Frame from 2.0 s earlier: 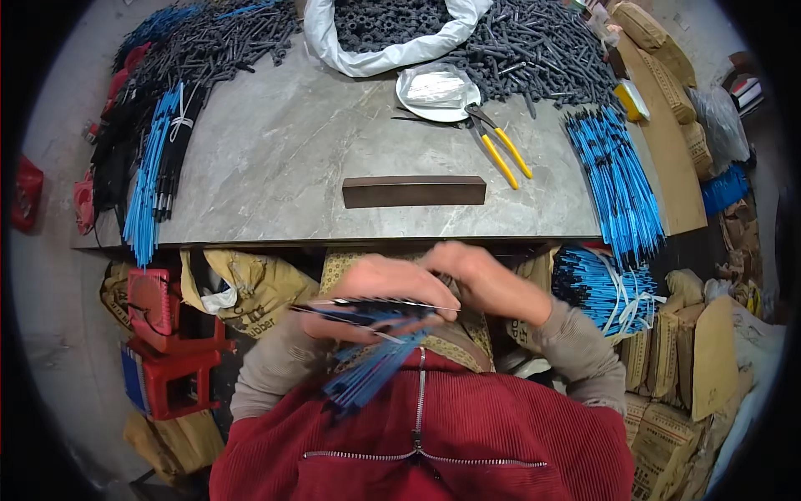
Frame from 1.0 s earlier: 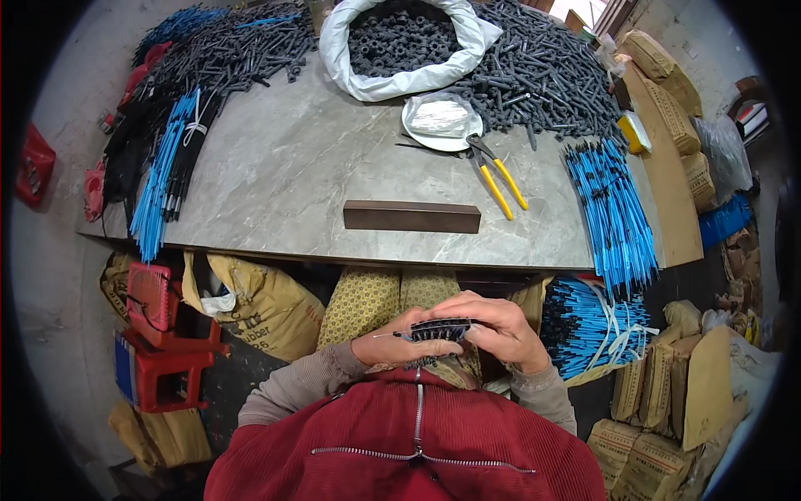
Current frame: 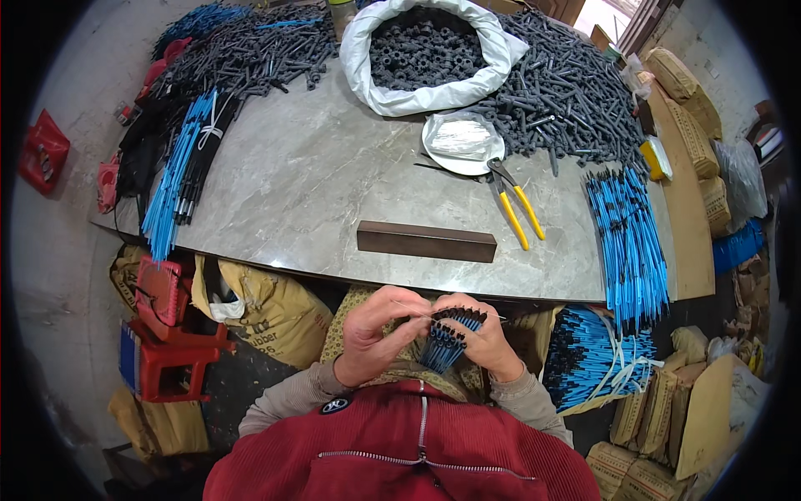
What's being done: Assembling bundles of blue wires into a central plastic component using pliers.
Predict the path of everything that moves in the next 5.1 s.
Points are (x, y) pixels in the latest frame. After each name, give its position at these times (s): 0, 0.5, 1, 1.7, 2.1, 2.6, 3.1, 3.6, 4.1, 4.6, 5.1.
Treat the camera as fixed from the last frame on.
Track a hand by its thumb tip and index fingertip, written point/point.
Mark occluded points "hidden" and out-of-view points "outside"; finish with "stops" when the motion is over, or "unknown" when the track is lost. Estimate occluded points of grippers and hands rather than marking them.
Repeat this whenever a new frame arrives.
bundle of blue ribs with black tips: (448, 336) (448, 335) (448, 336) (458, 306) (470, 290) (444, 312) (448, 307) (445, 309) (437, 328) stops
grey notched plastic hub: hidden hidden hidden hidden hidden hidden hidden (419, 150) (405, 259) (407, 266) (409, 268)
left hand: (419, 325)/(424, 308) (415, 316)/(417, 305) (429, 319)/(443, 298) (468, 332)/(480, 324) (474, 317)/(481, 306) (436, 116)/(436, 112) (407, 87)/(414, 82) (411, 148)/(420, 134) (393, 264)/(406, 238) (397, 269)/(406, 242) (401, 275)/(412, 248)
right hand: (439, 323)/(431, 311) (437, 318)/(432, 310) (436, 309)/(432, 302) (439, 316)/(437, 303) (443, 304)/(440, 291) (437, 288)/(432, 285) (439, 283)/(432, 280) (441, 278)/(440, 275) (433, 297)/(430, 282) (426, 304)/(426, 282) (425, 305)/(426, 281)

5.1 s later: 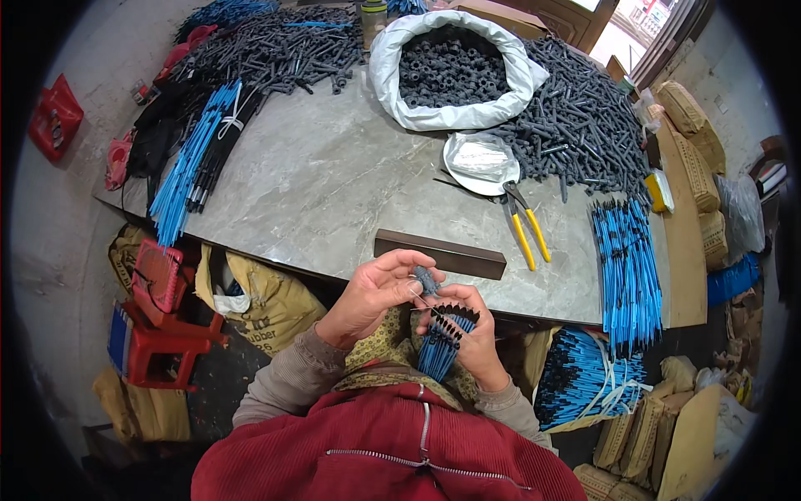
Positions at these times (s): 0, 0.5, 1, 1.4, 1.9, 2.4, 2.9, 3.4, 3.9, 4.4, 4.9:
grey notched plastic hub: (425, 279) (430, 283) (430, 289) (433, 291) (427, 291) (420, 299) (425, 296) (417, 295) (426, 298) (428, 290) (429, 299)
left hand: (418, 285)/(430, 261) (421, 291)/(433, 270) (424, 300)/(440, 277) (427, 302)/(442, 276) (425, 317)/(430, 275) (417, 319)/(419, 278) (423, 316)/(430, 276) (409, 309)/(414, 275) (421, 309)/(432, 287) (420, 302)/(425, 271) (423, 311)/(434, 280)

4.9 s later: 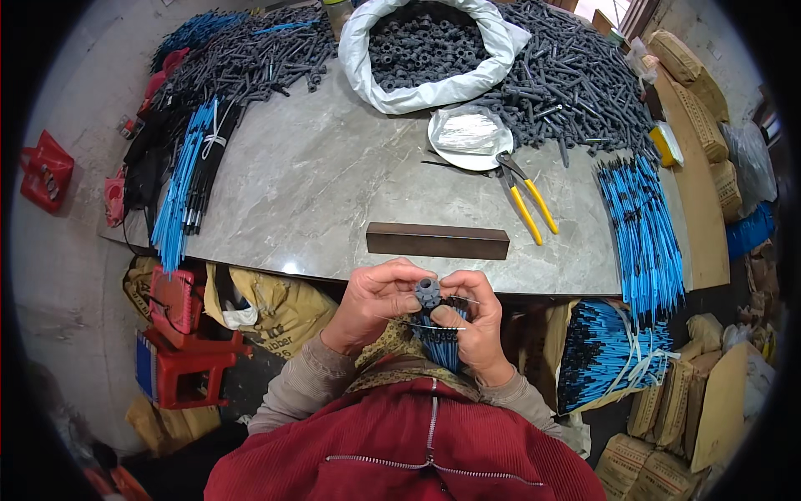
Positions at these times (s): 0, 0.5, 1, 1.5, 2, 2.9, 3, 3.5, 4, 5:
bundle of blue ribs with black tips: (441, 337) (449, 334) (449, 333) (442, 339) (421, 342) (422, 341) (422, 342) (419, 342) (404, 337) (407, 335)
grey notched plastic hub: (427, 292) (450, 276) (450, 270) (444, 283) (415, 294) (402, 293) (405, 290) (408, 296) (392, 291) (392, 287)
left hand: (421, 306)/(430, 271) (430, 295)/(420, 260) (447, 337)/(412, 263) (436, 322)/(414, 266) (415, 314)/(413, 279) (411, 302)/(413, 282) (408, 303)/(410, 275) (405, 333)/(405, 291) (396, 312)/(391, 290) (398, 319)/(396, 287)
right hand: (433, 312)/(441, 278) (449, 298)/(451, 271) (446, 292)/(454, 264) (440, 307)/(450, 278) (410, 319)/(426, 290) (404, 324)/(413, 289) (404, 324)/(415, 290) (408, 322)/(418, 290) (404, 315)/(418, 306) (406, 309)/(417, 294)

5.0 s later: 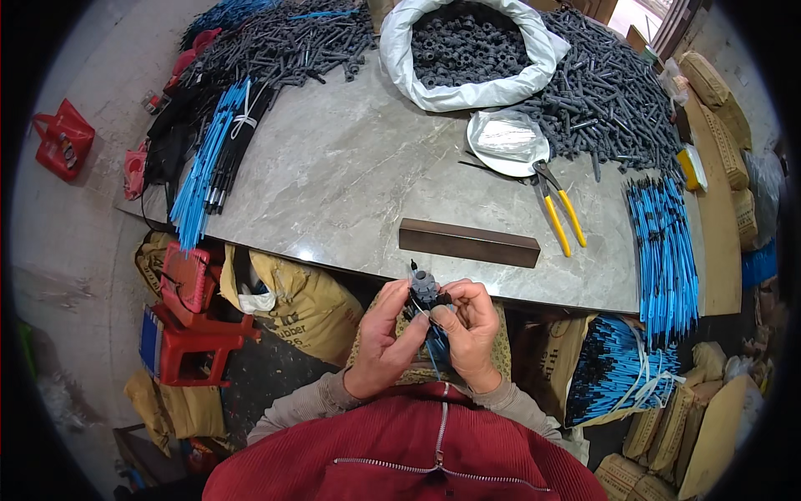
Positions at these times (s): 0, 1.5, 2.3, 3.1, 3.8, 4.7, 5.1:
bundle of blue ribs with black tips: (433, 336) (420, 341) (407, 347) (424, 335) (425, 334) (430, 335) (432, 342)
grey notched plastic hub: (423, 286) (406, 291) (399, 304) (421, 287) (410, 297) (422, 298) (427, 309)
left hand: (425, 319)/(428, 287) (413, 315)/(407, 274) (396, 315)/(410, 288) (424, 319)/(427, 267) (418, 311)/(420, 280) (432, 314)/(429, 285) (438, 325)/(435, 293)
right hand: (435, 310)/(447, 295) (421, 309)/(433, 298) (410, 322)/(428, 310) (432, 303)/(451, 288) (426, 315)/(440, 303) (441, 317)/(460, 305) (447, 321)/(466, 306)

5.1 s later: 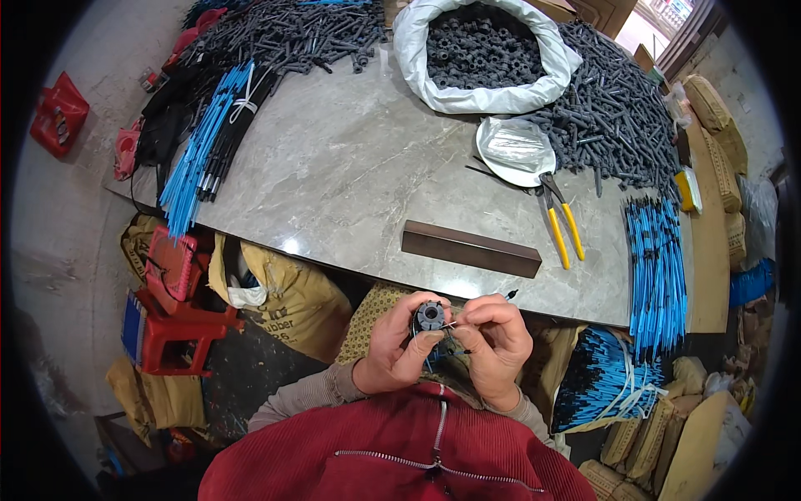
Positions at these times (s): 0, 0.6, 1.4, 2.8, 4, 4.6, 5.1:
grey notched plastic hub: (431, 316) (426, 318) (434, 315) (442, 328) (450, 332) (461, 336) (459, 327)
yellow-handled pliers: (559, 218) (559, 218) (559, 208) (505, 337) (511, 337) (516, 351) (541, 327)
left hand: (441, 333)/(439, 300) (436, 332)/(436, 303) (443, 331)/(441, 297) (449, 342)/(450, 310) (452, 346)/(454, 300) (453, 356)/(460, 322) (456, 346)/(461, 311)
right hand: (450, 329)/(471, 315) (452, 325)/(472, 311) (554, 218)/(571, 206) (523, 347)/(502, 316) (517, 342)/(514, 321) (511, 360)/(519, 330) (537, 342)/(536, 318)

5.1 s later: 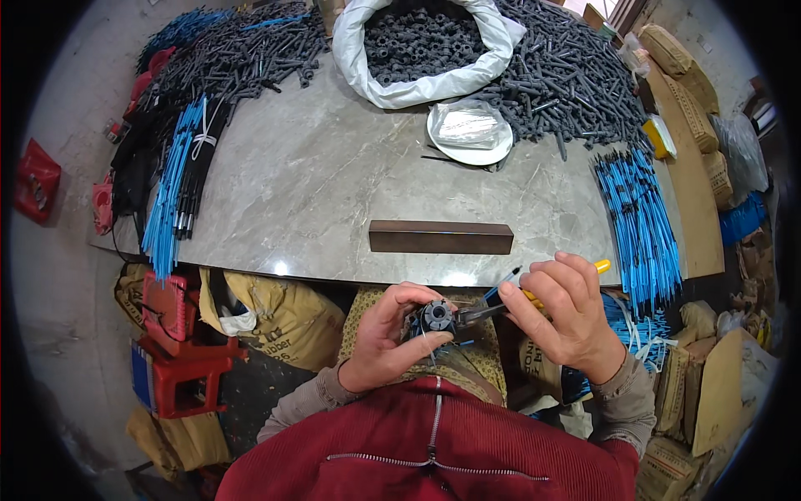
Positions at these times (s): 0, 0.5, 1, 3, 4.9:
grey notched plastic hub: (437, 316) (432, 321) (436, 318) (444, 319) (421, 307)
yellow-handled pliers: (516, 302) (503, 323) (495, 335) (501, 348) (481, 342)
right hand: (517, 317)/(509, 294) (500, 334)/(510, 303) (498, 358)/(505, 331) (491, 366)/(493, 345) (467, 355)/(468, 343)

